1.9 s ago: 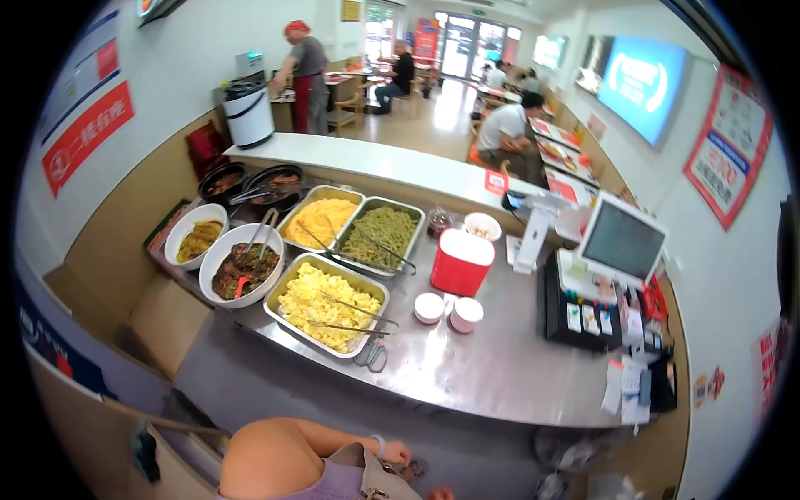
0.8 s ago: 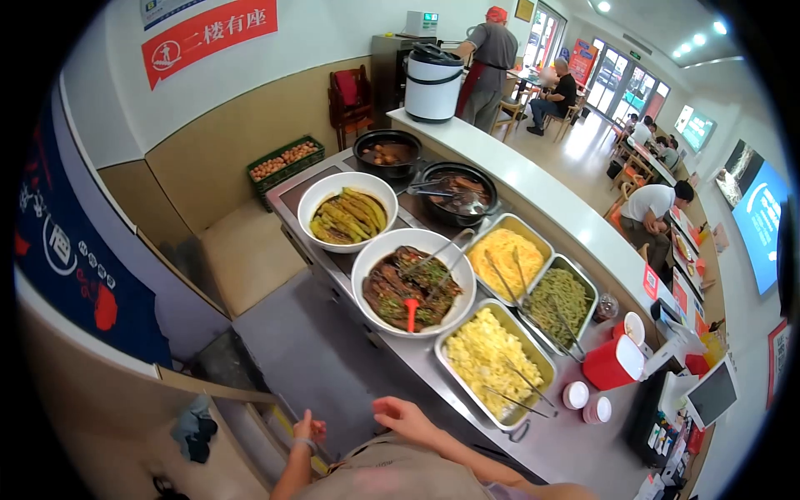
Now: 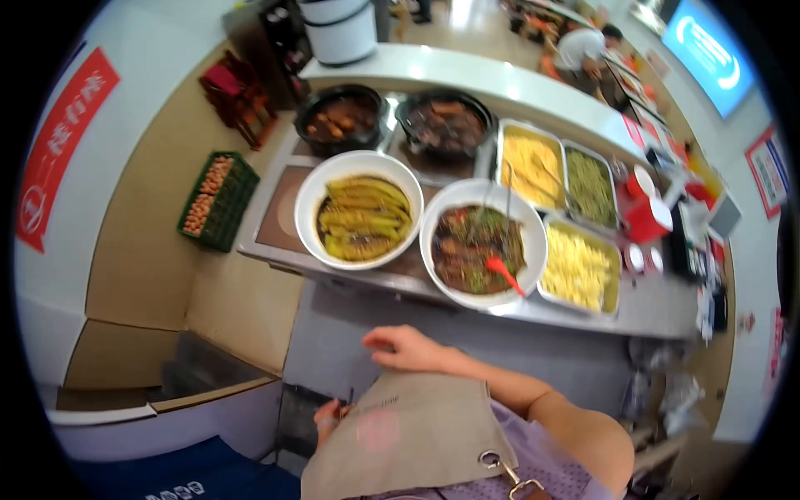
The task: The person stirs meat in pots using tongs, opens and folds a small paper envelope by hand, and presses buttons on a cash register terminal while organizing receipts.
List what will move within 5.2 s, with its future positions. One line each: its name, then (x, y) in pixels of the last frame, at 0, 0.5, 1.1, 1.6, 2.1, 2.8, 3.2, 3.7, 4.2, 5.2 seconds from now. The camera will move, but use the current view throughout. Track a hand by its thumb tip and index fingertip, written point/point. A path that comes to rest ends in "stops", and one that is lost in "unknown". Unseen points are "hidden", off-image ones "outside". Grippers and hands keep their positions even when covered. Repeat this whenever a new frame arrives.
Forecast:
left hand: (335, 404)/(331, 406) (314, 365)/(322, 369) (368, 336)/(364, 338) (346, 255)/(350, 258) (336, 251)/(351, 253) (323, 250)/(339, 253) (337, 302)/(349, 302) (398, 338)/(406, 339) (475, 322)/(471, 330) (497, 180)/(490, 171)
right hand: (377, 358)/(368, 343) (434, 373)/(433, 357) (506, 333)/(505, 318) (476, 302)/(493, 299) (473, 303)/(492, 296) (499, 302)/(507, 302) (576, 303)/(570, 304) (573, 304)/(570, 306) (590, 307)/(579, 315) (611, 201)/(610, 209)

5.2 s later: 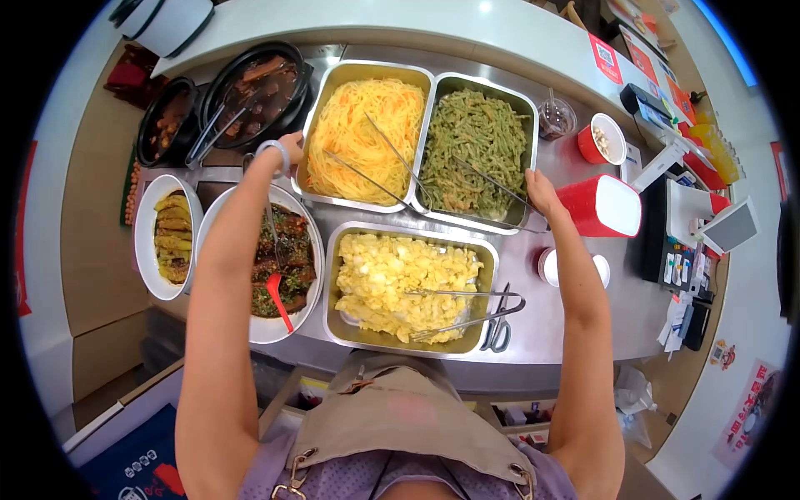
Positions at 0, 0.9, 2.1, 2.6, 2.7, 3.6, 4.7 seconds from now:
thin metal tongs: (271, 225) (271, 225) (271, 225) (271, 225) (271, 225) (268, 191) (248, 325)
left hand: (306, 160)/(306, 144) (304, 161)/(303, 130) (316, 335)/(322, 327) (361, 394)/(371, 397) (375, 402)/(383, 407) (295, 444)/(303, 445) (272, 410)/(279, 407)
right hand: (527, 168)/(529, 178) (542, 201)/(549, 204) (469, 356)/(466, 356) (526, 376)/(527, 385) (527, 383)/(531, 390) (260, 172)/(269, 131) (257, 384)/(239, 374)

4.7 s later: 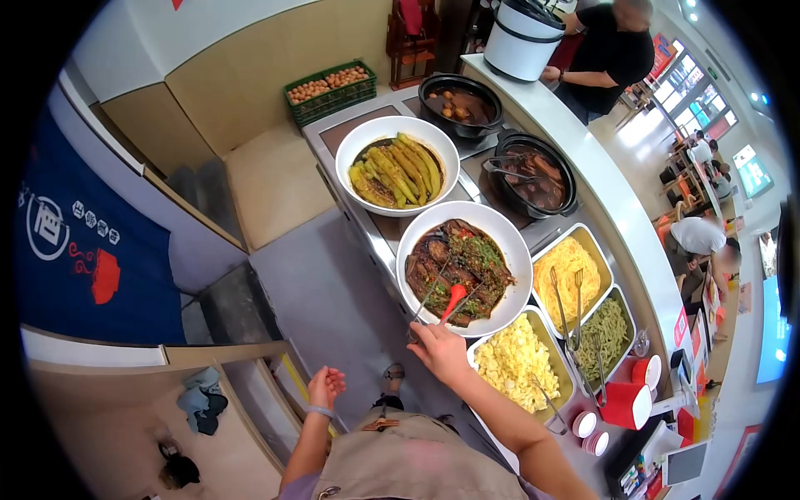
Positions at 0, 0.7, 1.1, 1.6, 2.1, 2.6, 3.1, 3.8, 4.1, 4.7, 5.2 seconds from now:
left hand: (323, 367)/(333, 372) (334, 355)/(330, 364) unknown
right hand: (414, 346)/(416, 327) (562, 373)/(555, 382) unknown

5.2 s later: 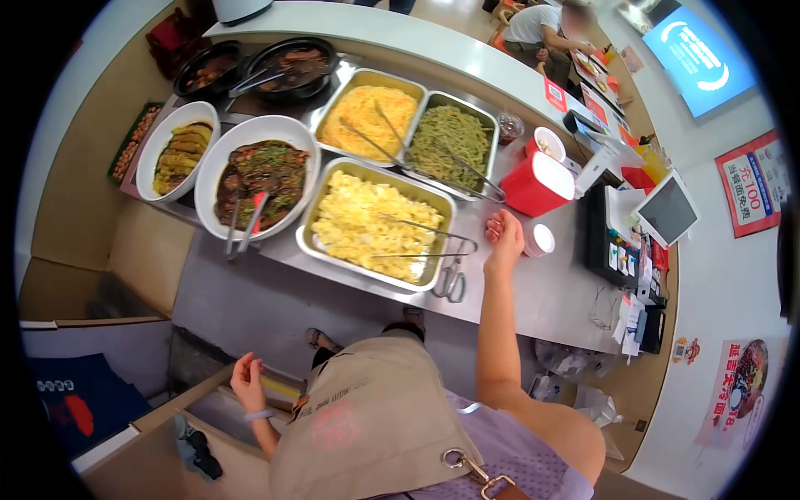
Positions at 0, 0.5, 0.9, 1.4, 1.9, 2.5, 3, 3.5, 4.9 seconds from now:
slotted metal serving tongs: (258, 80) (258, 80) (258, 80) (265, 72) (275, 72) (298, 47) (302, 44) (305, 50) (283, 50)
left hand: (253, 361)/(252, 353) (147, 305)/(154, 300) (102, 253)/(109, 254) (108, 198)/(111, 200) (118, 160)/(121, 161) (122, 172)/(124, 173) (130, 167)/(132, 168) stops
right hand: (508, 215)/(500, 213) (315, 161)/(319, 159) (233, 87)/(256, 71) (245, 85)/(271, 67) (259, 78)/(285, 82) (294, 54)/(308, 51) (300, 49)/(313, 47) (304, 52)/(317, 48) (281, 57)/(293, 51)

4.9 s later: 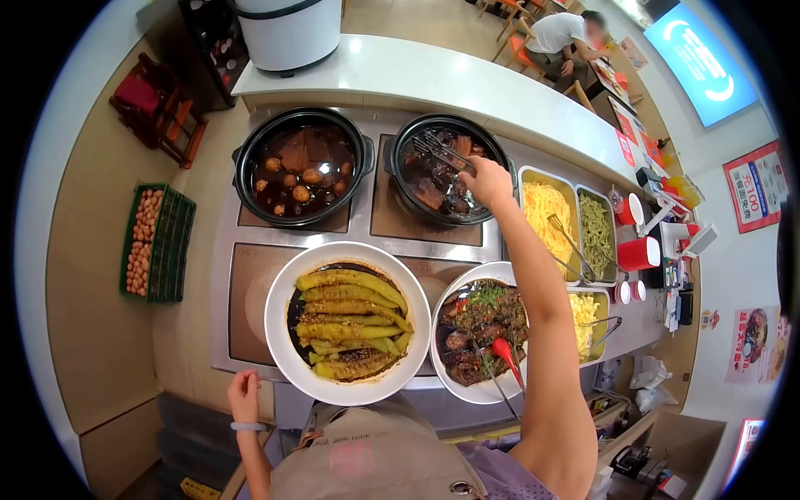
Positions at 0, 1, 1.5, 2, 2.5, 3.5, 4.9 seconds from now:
slotted metal serving tongs: (445, 152) (478, 204) (474, 201) (466, 195) (455, 195) (461, 197) (498, 185)
right hand: (463, 174)/(471, 162) (498, 210)/(497, 211) (491, 205)/(491, 209) (486, 202)/(484, 207) (463, 201)/(464, 202) (487, 216)/(493, 198) (515, 206)/(519, 197)

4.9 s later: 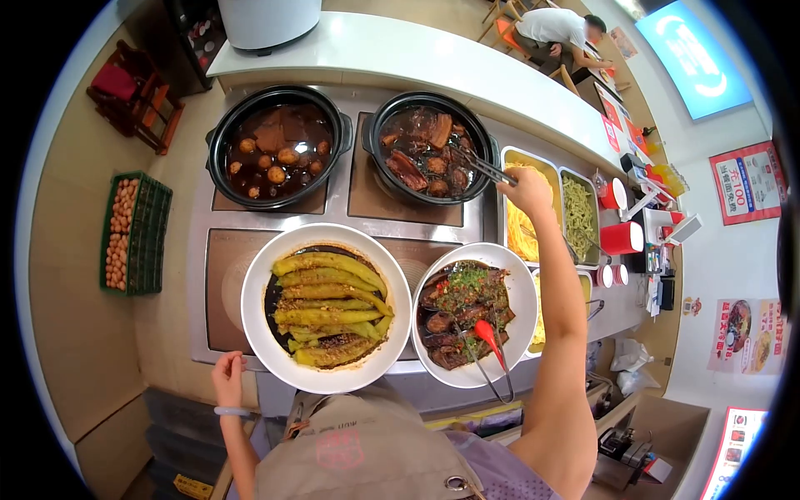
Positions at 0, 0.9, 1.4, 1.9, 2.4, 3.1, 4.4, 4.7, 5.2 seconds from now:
slotted metal serving tongs: (481, 165) (473, 175) (479, 178) (492, 167) (498, 142) (476, 156) (462, 137) (457, 135) (458, 145)
right hand: (498, 187)/(502, 177) (501, 196)/(505, 186) (505, 195)/(510, 186) (513, 177)/(518, 170) (512, 163)/(518, 157) (485, 160)/(487, 172) (480, 154)/(491, 153) (475, 149)/(485, 148) (464, 151)/(467, 162)

